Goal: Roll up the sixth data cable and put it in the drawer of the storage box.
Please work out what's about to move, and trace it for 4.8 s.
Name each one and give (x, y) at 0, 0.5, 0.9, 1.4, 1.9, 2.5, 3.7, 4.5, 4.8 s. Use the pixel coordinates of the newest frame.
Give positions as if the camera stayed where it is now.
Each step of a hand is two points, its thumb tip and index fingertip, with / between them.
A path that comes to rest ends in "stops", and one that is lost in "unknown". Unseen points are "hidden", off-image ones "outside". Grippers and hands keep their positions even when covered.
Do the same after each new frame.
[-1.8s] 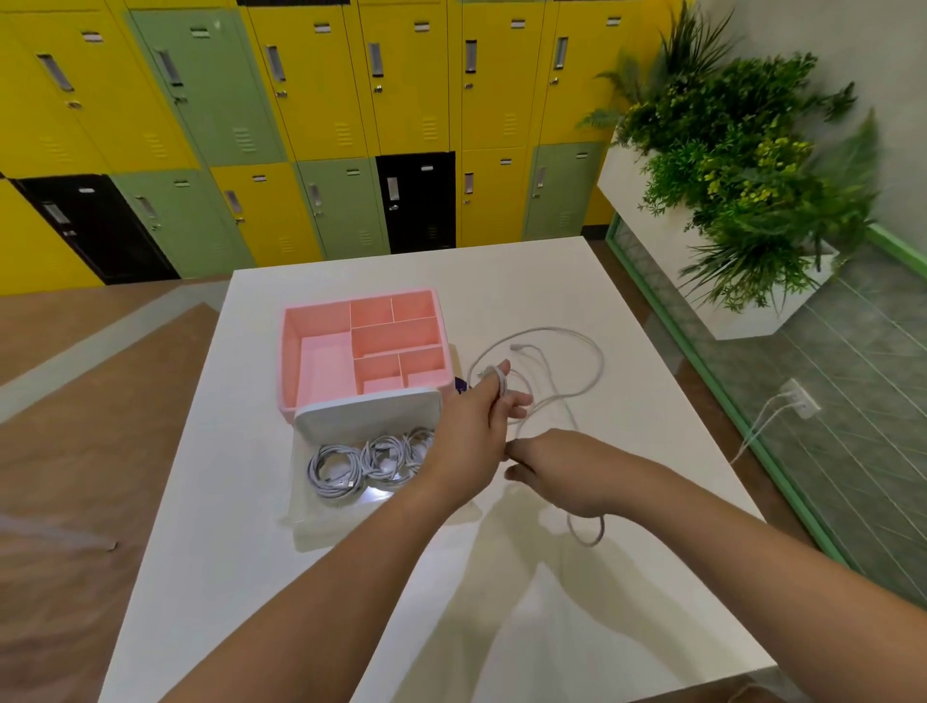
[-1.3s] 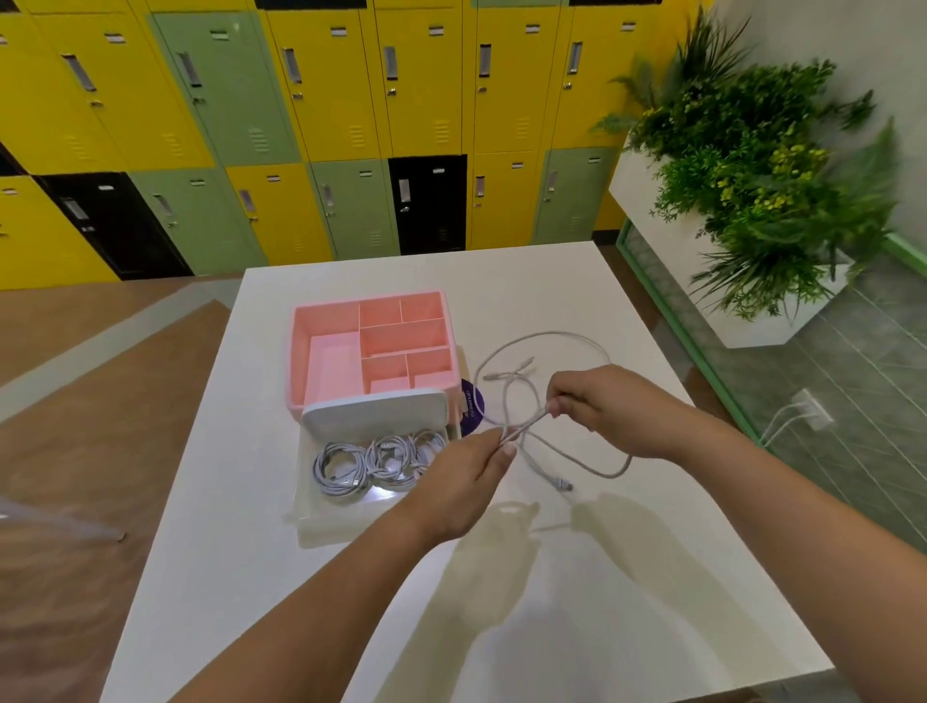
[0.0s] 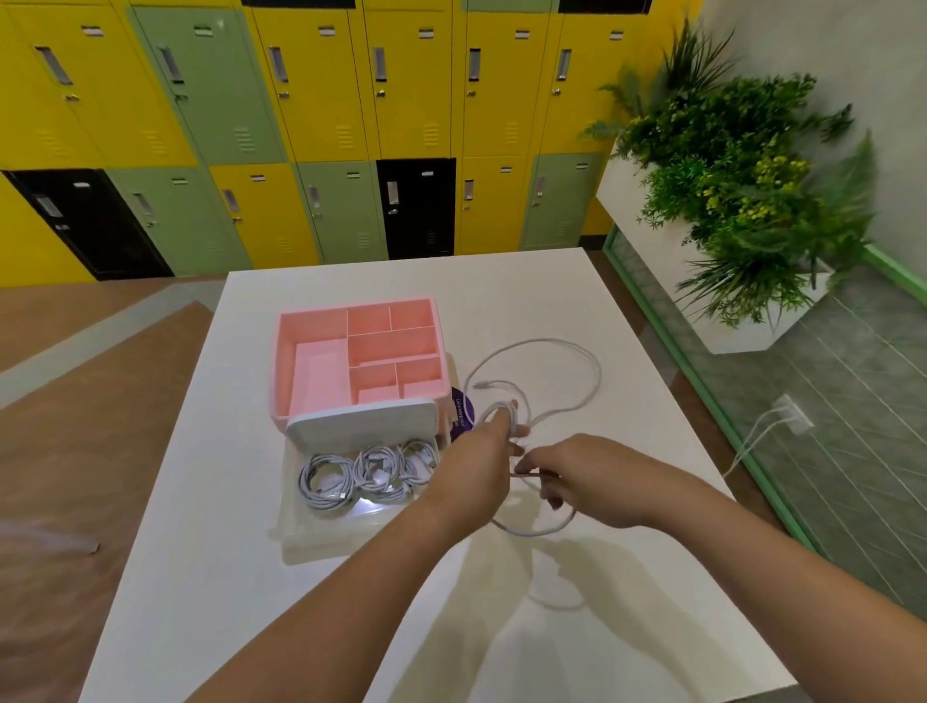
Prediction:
white data cable: (513, 449) (542, 455) (531, 426) (516, 407) (504, 430) (525, 421) (510, 414) (520, 426) (518, 428)
left hand: (501, 444)/(515, 439) (542, 459)/(528, 487) (525, 428)/(544, 439) (521, 402)/(546, 389) (503, 419)/(505, 436) (526, 424)/(532, 452) (511, 394)/(524, 383) (504, 396)/(525, 417) (509, 386)/(514, 419)
right hand: (544, 477)/(514, 471) (573, 441)/(570, 440) (554, 421)/(552, 438) (535, 440)/(540, 472) (517, 447)/(516, 457) (546, 409)/(544, 415) (521, 469)/(511, 481) (544, 402)/(539, 399) (535, 409)/(508, 409)

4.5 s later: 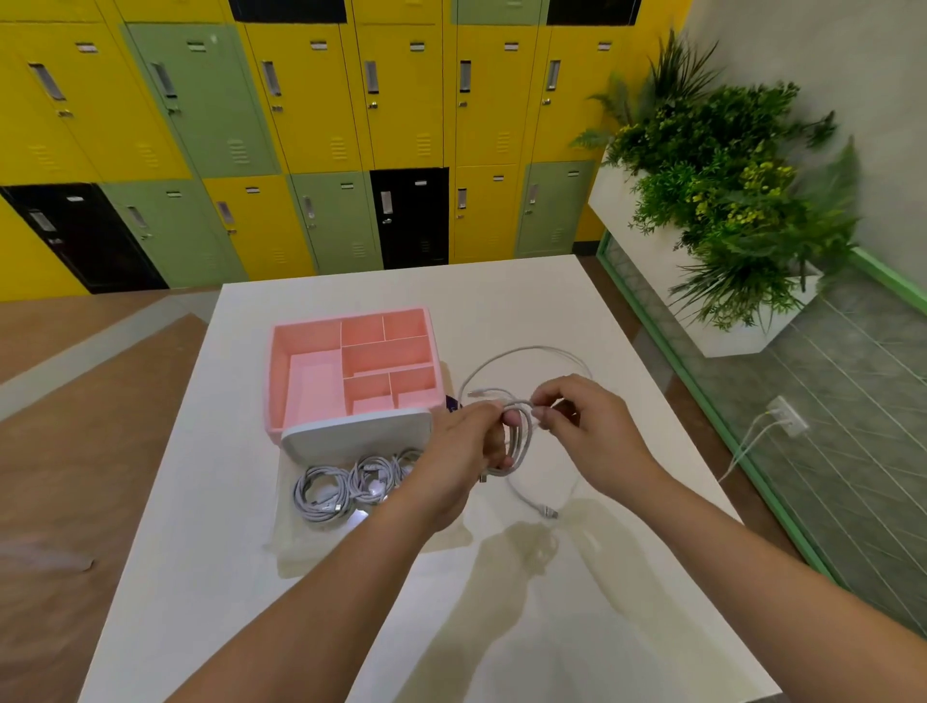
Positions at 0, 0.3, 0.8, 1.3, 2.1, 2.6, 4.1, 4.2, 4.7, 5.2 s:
white data cable: (513, 435) (510, 437) (518, 442) (527, 445) (510, 456) (509, 466) (509, 452) (511, 447) (533, 441) (540, 477)
left hand: (496, 405)/(517, 426) (501, 395)/(506, 428) (507, 404)/(512, 437) (521, 420)/(516, 450) (504, 430)/(502, 457) (503, 428)/(499, 454) (506, 409)/(494, 449) (504, 405)/(498, 440) (502, 411)/(522, 421) (515, 473)/(537, 437)
right hand: (537, 410)/(531, 407) (527, 418)/(500, 418) (516, 447)/(508, 435) (522, 457)/(531, 427) (544, 457)/(540, 464) (524, 477)/(514, 491) (543, 426)/(534, 440) (548, 422)/(540, 432) (546, 424)/(537, 426) (540, 448)/(536, 430)

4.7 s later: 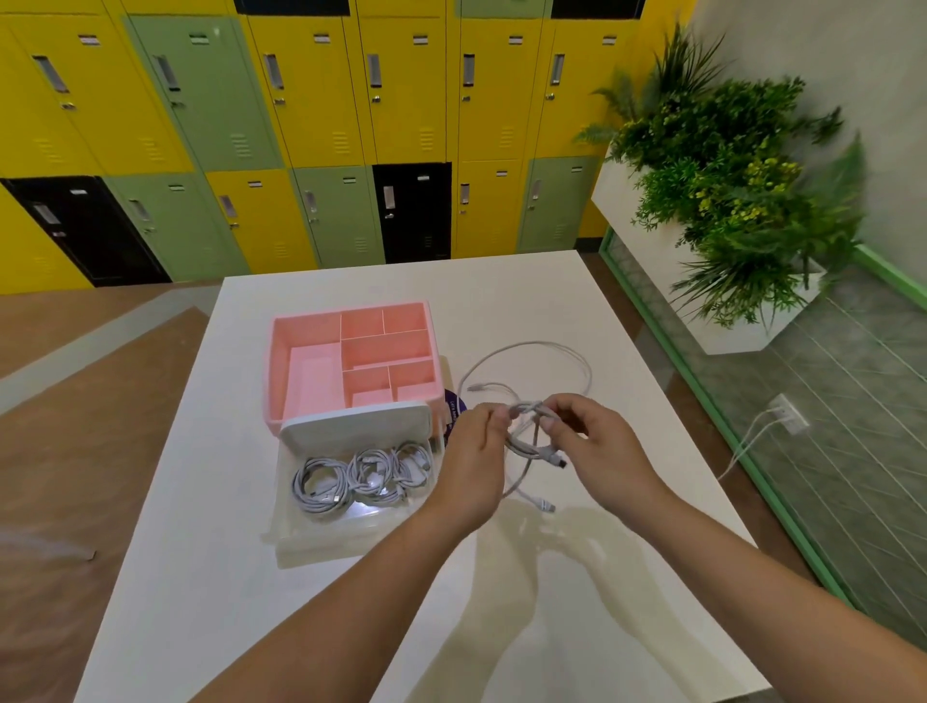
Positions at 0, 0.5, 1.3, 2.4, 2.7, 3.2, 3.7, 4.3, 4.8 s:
white data cable: (530, 433) (537, 470) (529, 455) (522, 452) (521, 469) (528, 444) (519, 441) (532, 480) (528, 466)
left hand: (500, 404)/(520, 414) (512, 465)/(534, 430) (515, 424)/(517, 448) (493, 450)/(504, 443) (520, 451)/(505, 463) (507, 418)/(514, 445) (507, 421)/(511, 440) (523, 451)/(519, 449) (518, 436)/(530, 463)
right hand: (544, 417)/(535, 418) (537, 441)/(534, 423) (536, 456)/(535, 430) (538, 433)/(539, 451) (547, 433)/(546, 440) (550, 427)/(519, 422) (522, 449)/(513, 416) (535, 477)/(518, 426) (536, 449)/(535, 448)

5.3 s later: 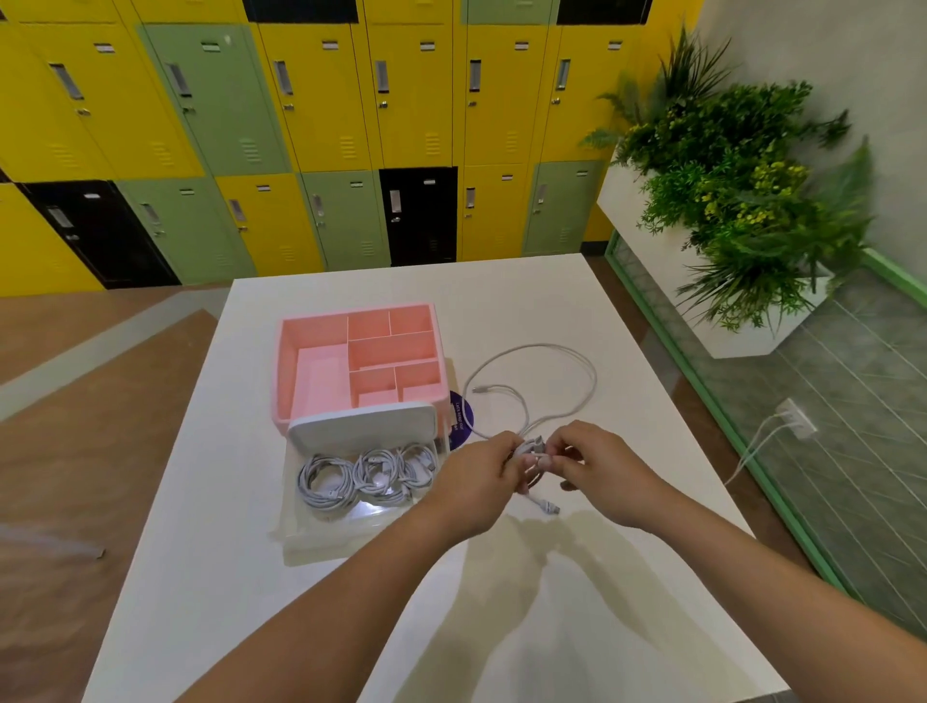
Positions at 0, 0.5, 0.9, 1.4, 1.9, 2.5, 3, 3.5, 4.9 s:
white data cable: (530, 461) (522, 470) (517, 468) (517, 460) (520, 445) (520, 444) (516, 447) (519, 450) (527, 443)
left hand: (530, 448)/(529, 461) (531, 440)/(517, 467) (520, 409)/(508, 457) (516, 413)/(516, 451) (512, 399)/(507, 436) (523, 408)/(512, 438) (523, 408)/(512, 437) (519, 410)/(523, 422) (517, 403)/(513, 435)
right hand: (535, 457)/(551, 468) (534, 456)/(539, 466) (532, 446)/(535, 454) (528, 432)/(527, 441) (541, 415)/(530, 419) (521, 445)/(510, 431) (524, 444)/(515, 443) (536, 414)/(543, 424) (515, 441)/(541, 437)

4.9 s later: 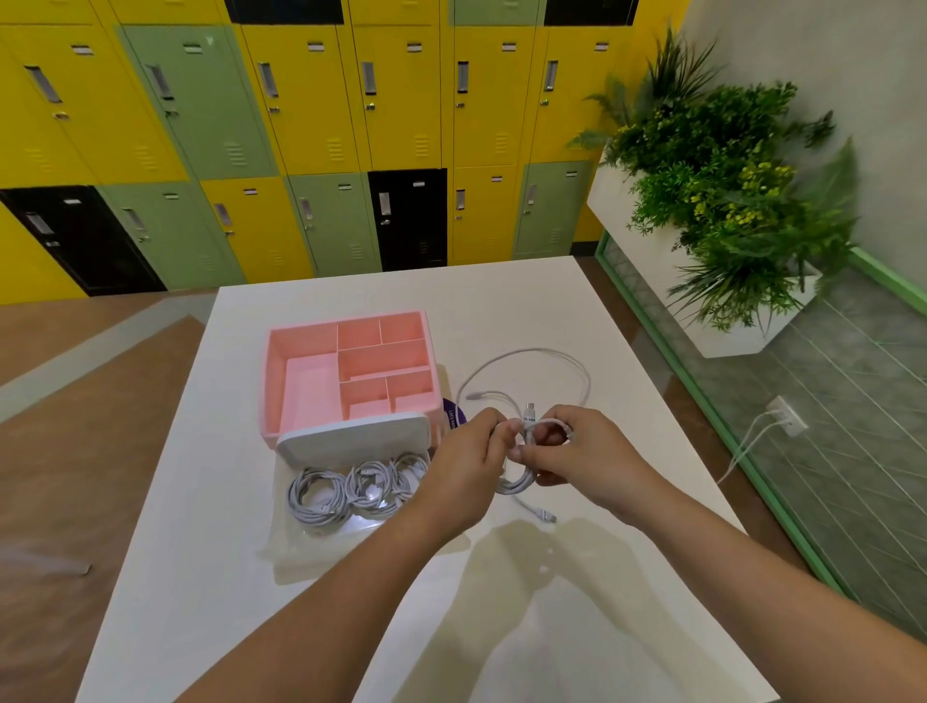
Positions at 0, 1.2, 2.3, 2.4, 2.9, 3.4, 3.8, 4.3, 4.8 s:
white data cable: (523, 455) (529, 439) (519, 448) (516, 451) (500, 442) (496, 444) (501, 452) (504, 440) (515, 451)
left hand: (512, 415)/(508, 447) (497, 433)/(505, 438) (506, 466)/(523, 451) (508, 443)/(517, 447) (477, 404)/(501, 420) (471, 402)/(496, 422) (479, 404)/(497, 434) (487, 398)/(509, 418) (489, 423)/(509, 431)
right hand: (511, 454)/(537, 449) (544, 440)/(562, 439) (533, 442)/(548, 440) (527, 442)/(544, 440) (509, 415)/(524, 417) (525, 435)/(511, 403) (539, 434)/(555, 408) (526, 428)/(522, 411) (529, 433)/(506, 419)

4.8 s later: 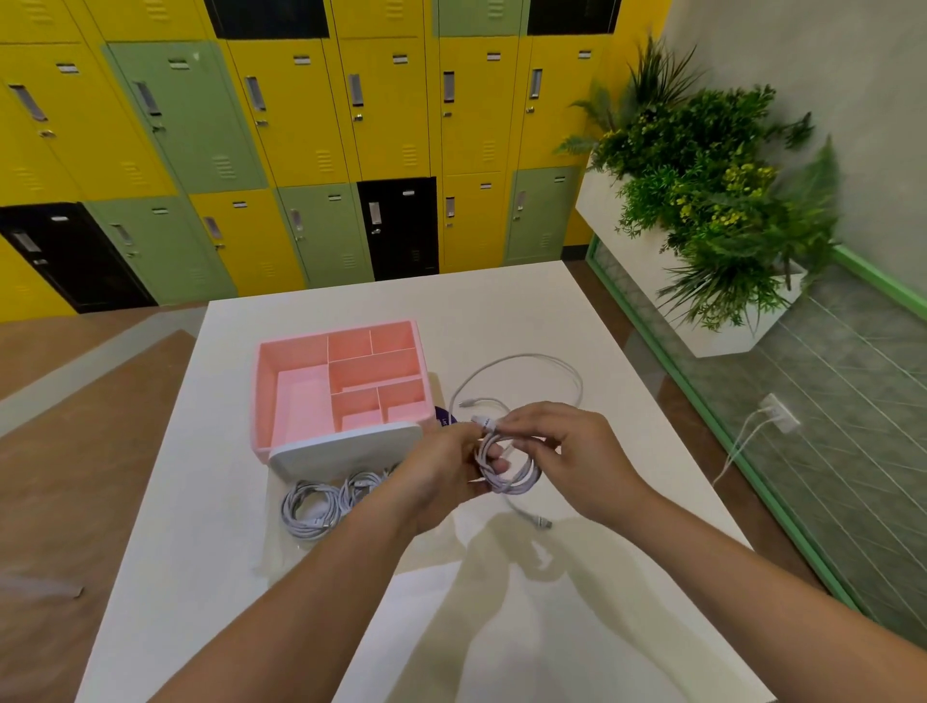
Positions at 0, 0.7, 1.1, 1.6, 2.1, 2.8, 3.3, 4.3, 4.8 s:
white data cable: (507, 458) (510, 492) (506, 484) (508, 465) (516, 461) (514, 459) (507, 455) (503, 462) (499, 461)
left hand: (481, 431)/(501, 439) (499, 453)/(509, 478) (516, 454)/(502, 473) (510, 432)/(503, 459) (524, 426)/(519, 461) (512, 429)/(498, 460) (508, 432)/(490, 459) (498, 434)/(487, 446) (479, 432)/(491, 420)
right hand: (521, 440)/(497, 426) (527, 459)/(529, 458) (519, 443)/(513, 446) (526, 420)/(520, 420) (525, 456)/(520, 431) (515, 455)/(510, 419) (507, 446)/(513, 425) (500, 459)/(488, 432) (491, 462)/(496, 425)

